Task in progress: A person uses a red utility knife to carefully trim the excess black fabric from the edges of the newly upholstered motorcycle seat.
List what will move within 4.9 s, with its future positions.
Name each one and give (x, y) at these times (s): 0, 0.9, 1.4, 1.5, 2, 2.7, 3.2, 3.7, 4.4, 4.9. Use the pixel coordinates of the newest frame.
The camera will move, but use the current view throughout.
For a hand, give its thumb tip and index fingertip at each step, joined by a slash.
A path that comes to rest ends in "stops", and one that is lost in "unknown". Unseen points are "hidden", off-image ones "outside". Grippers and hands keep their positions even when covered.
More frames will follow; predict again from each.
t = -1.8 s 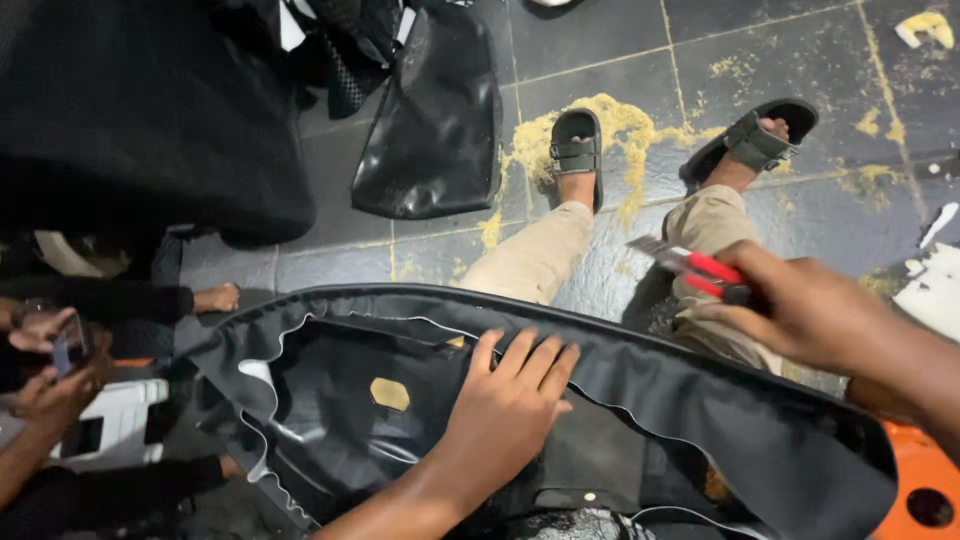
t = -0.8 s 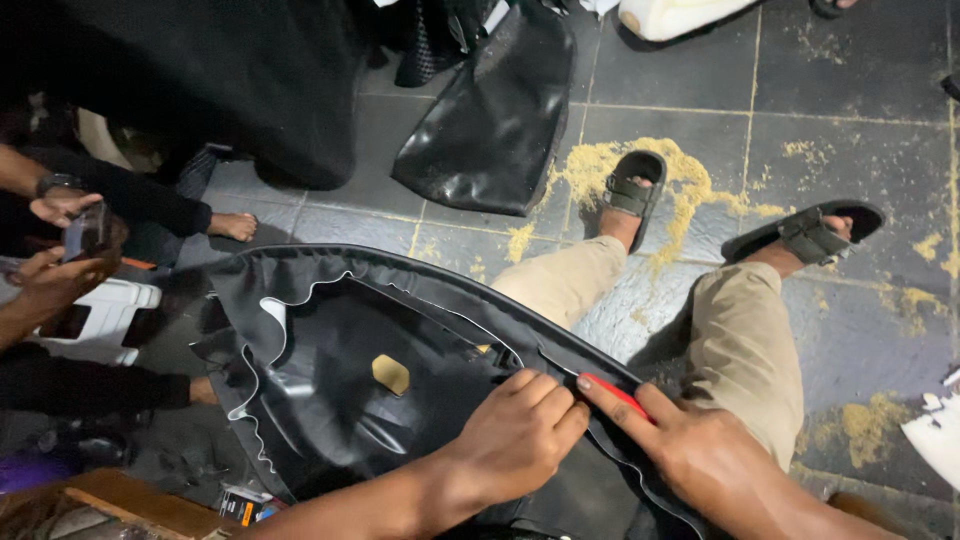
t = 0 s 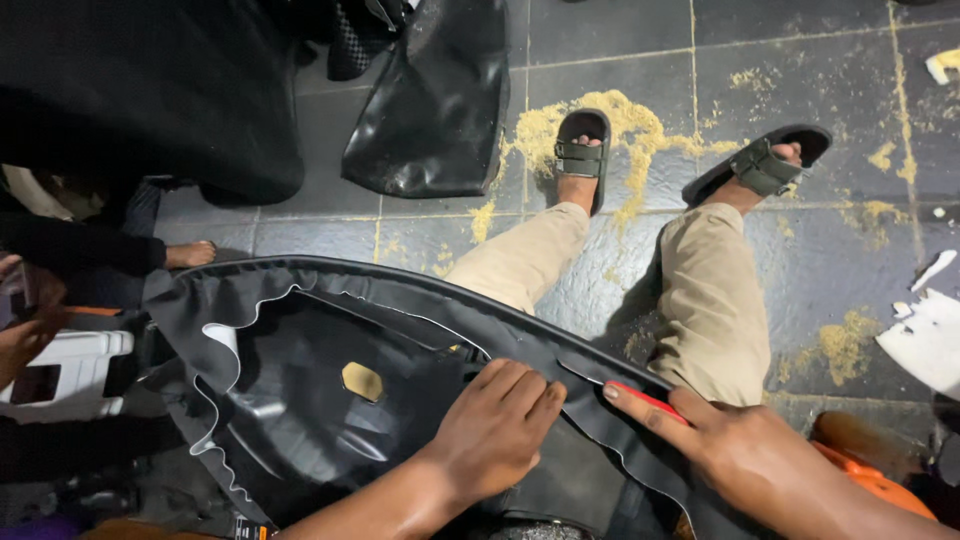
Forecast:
red utility knife: (638, 399) (690, 419) (662, 408) (671, 417) (732, 449) (743, 461) (802, 499) (791, 482) outside outside
black motorcycle seat: (487, 435) (497, 431) (498, 433) (502, 436) (498, 439) (500, 435) (498, 433) (507, 424) (579, 426) (587, 432)
left hand: (531, 437)/(556, 401) (554, 419)/(577, 406) (549, 422)/(571, 412) (544, 424)/(572, 411) (623, 480)/(598, 406) (665, 463)/(633, 465) (668, 526)/(620, 494) (707, 492)/(661, 494) (717, 465)/(735, 442) (745, 539)/(700, 517)
right hand: (695, 451)/(618, 399) (730, 469)/(663, 413) (704, 460)/(635, 406) (717, 467)/(646, 413) (803, 504)/(709, 445) (810, 517)/(716, 455) outside/(773, 486) (807, 529)/(760, 470) outside/(849, 526) outside/(852, 537)

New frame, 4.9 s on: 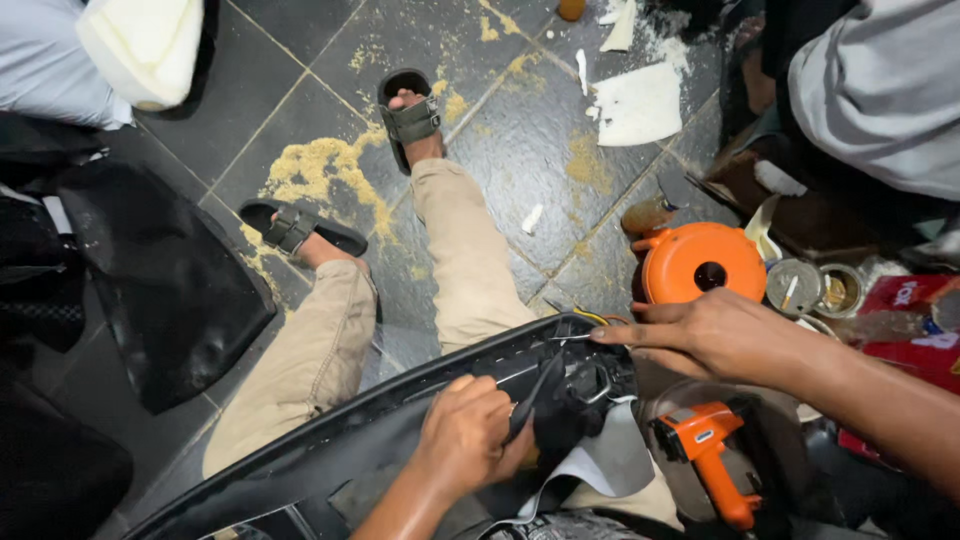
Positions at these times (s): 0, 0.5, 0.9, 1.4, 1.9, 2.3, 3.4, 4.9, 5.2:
red utility knife: (622, 336) (634, 334) (696, 347) (634, 393) outside (166, 210) (231, 454) (312, 427) (326, 422)
black motorcycle seat: (360, 480) (359, 481) (362, 501) (366, 501) (169, 309) (342, 382) outside outside outside
left hand: (536, 420)/(500, 437) (503, 417)/(526, 404) outside/(526, 502) (369, 412)/(360, 403) outside (301, 443)/(335, 400) outside outside outside
right hand: (644, 362)/(597, 339) (659, 365)/(615, 340) (694, 387)/(684, 333) (599, 413)/(599, 409) outside (209, 273)/(261, 250) (264, 451)/(219, 452) (356, 438)/(293, 462) (365, 428)/(299, 456)

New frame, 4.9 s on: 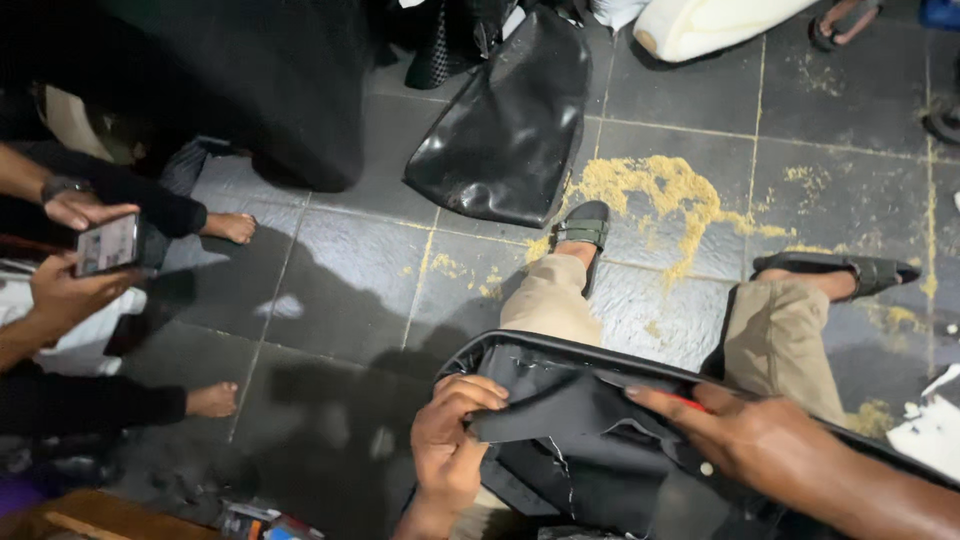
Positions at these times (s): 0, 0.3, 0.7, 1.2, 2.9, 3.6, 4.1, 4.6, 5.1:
red utility knife: (675, 401) (703, 416) (691, 407) (683, 412) outside outside (725, 321) (688, 323) (709, 339)
black motorcycle seat: (705, 472) (746, 500) (771, 526) (781, 530) (689, 478) (677, 452) (631, 394) (619, 394) (629, 414)
left hand: (496, 428)/(504, 427) (547, 469)/(550, 390) (591, 426)/(584, 415) (632, 440)/(590, 438) unknown
right hand: (687, 443)/(638, 402) (712, 451)/(665, 411) (706, 449)/(660, 404) (701, 460)/(644, 410) outside (955, 475)/outside (749, 376)/(714, 304) (709, 367)/(669, 310) (737, 374)/(688, 324)

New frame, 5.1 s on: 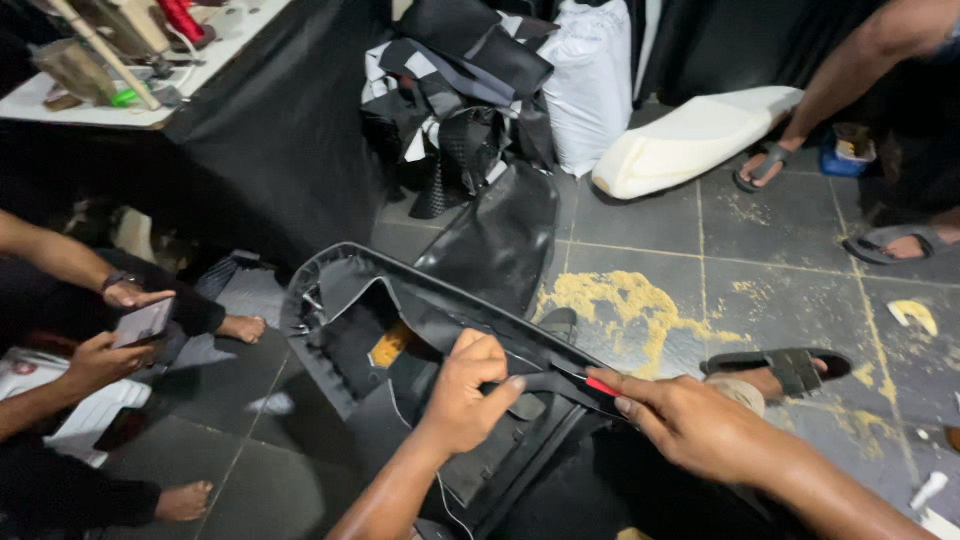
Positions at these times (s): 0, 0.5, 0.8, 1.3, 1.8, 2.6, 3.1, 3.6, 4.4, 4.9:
red utility knife: (603, 387) (684, 449) (711, 472) (706, 457) (701, 466) (729, 491) (718, 484) outside (771, 538) outside
black motorcycle seat: (533, 442) (564, 461) (556, 470) (563, 466) (567, 469) (541, 466) (578, 472) (620, 468) (537, 463) (572, 480)
left hand: (525, 386)/(487, 402) (481, 419)/(441, 419) (484, 448)/(459, 443) (617, 436)/(565, 439) (588, 454)/(541, 456) (680, 490)/(644, 420) (716, 477)/(666, 493) (689, 479)/(629, 482) (666, 523)/(661, 489) outside
right hand: (622, 413)/(590, 377) (711, 483)/(664, 438) (734, 507)/(687, 453) (732, 494)/(681, 445) (726, 501)/(680, 452) (754, 532)/(710, 472) (746, 526)/(697, 470) outside/(763, 529) outside/(752, 522) outside/(754, 519)

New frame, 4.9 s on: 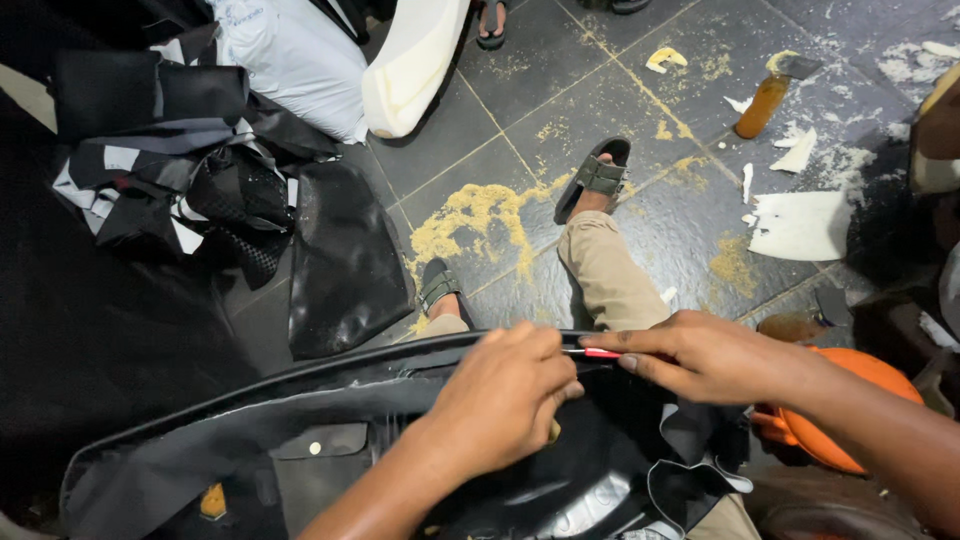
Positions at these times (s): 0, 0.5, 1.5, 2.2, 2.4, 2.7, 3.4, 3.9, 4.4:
red utility knife: (602, 354) (639, 361) (680, 381) (647, 377) (638, 379) (655, 388) (698, 408) (682, 398) (709, 416)
black motorcycle seat: (413, 457) (416, 432) (411, 451) (391, 463) (390, 463) (384, 463) (382, 466) (381, 469) (390, 469)
left hand: (570, 397)/(555, 397) (546, 380)/(549, 394) (654, 425)/(609, 444) (607, 397)/(597, 422) (601, 399)/(598, 411) (605, 408)/(584, 434) (602, 419)/(574, 447) (631, 418)/(617, 416) (645, 450)/(641, 426)
right hand: (627, 373)/(579, 352) (670, 381)/(624, 359) (704, 405)/(665, 374) (673, 397)/(632, 374) (662, 402)/(625, 377) (680, 412)/(641, 386) (728, 435)/(687, 402) (707, 422)/(666, 391) (735, 441)/(693, 414)

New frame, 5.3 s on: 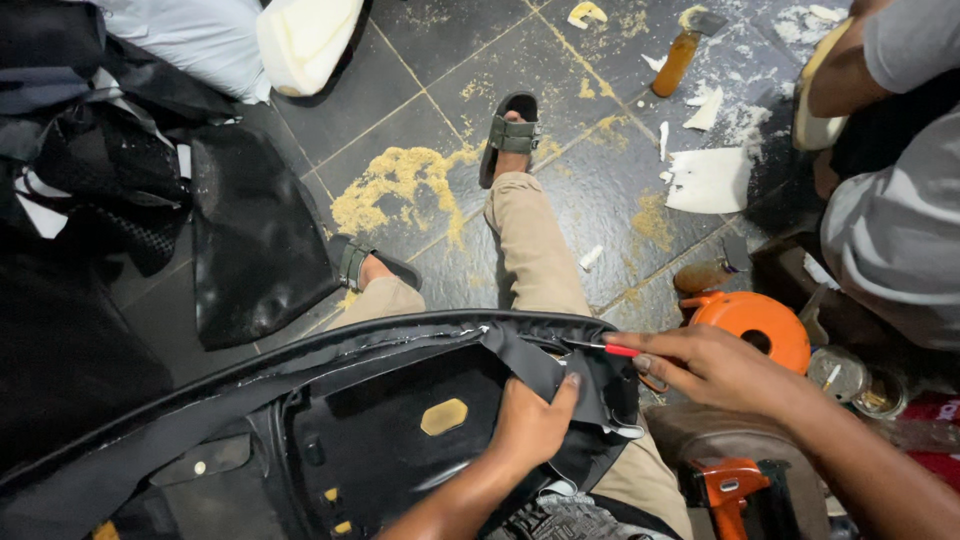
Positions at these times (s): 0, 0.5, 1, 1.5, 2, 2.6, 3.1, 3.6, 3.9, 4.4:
red utility knife: (621, 351) (629, 351) (626, 354) (650, 373) (650, 350) (639, 369) (652, 374) (654, 374) (662, 363) (656, 362)
black motorcycle seat: (300, 457) (302, 462) (302, 457) (310, 455) (299, 454) (305, 457) (307, 452) (300, 453) (304, 444) (311, 436)
left hand: (574, 383)/(570, 379) (561, 389)/(561, 387) (585, 400)/(578, 368) (562, 413)/(578, 388) (576, 377)/(583, 374) (589, 395)/(586, 410) (589, 416)/(579, 393) (577, 409)/(580, 411) (586, 380)/(585, 367) (592, 365)/(588, 387)
right hand: (649, 372)/(609, 351) (656, 370)/(615, 349) (647, 372)/(611, 352) (677, 387)/(636, 365) (675, 369)/(635, 344) (662, 382)/(623, 364) (676, 396)/(636, 371) (680, 395)/(641, 371) (688, 388)/(652, 359) (680, 385)/(643, 358)

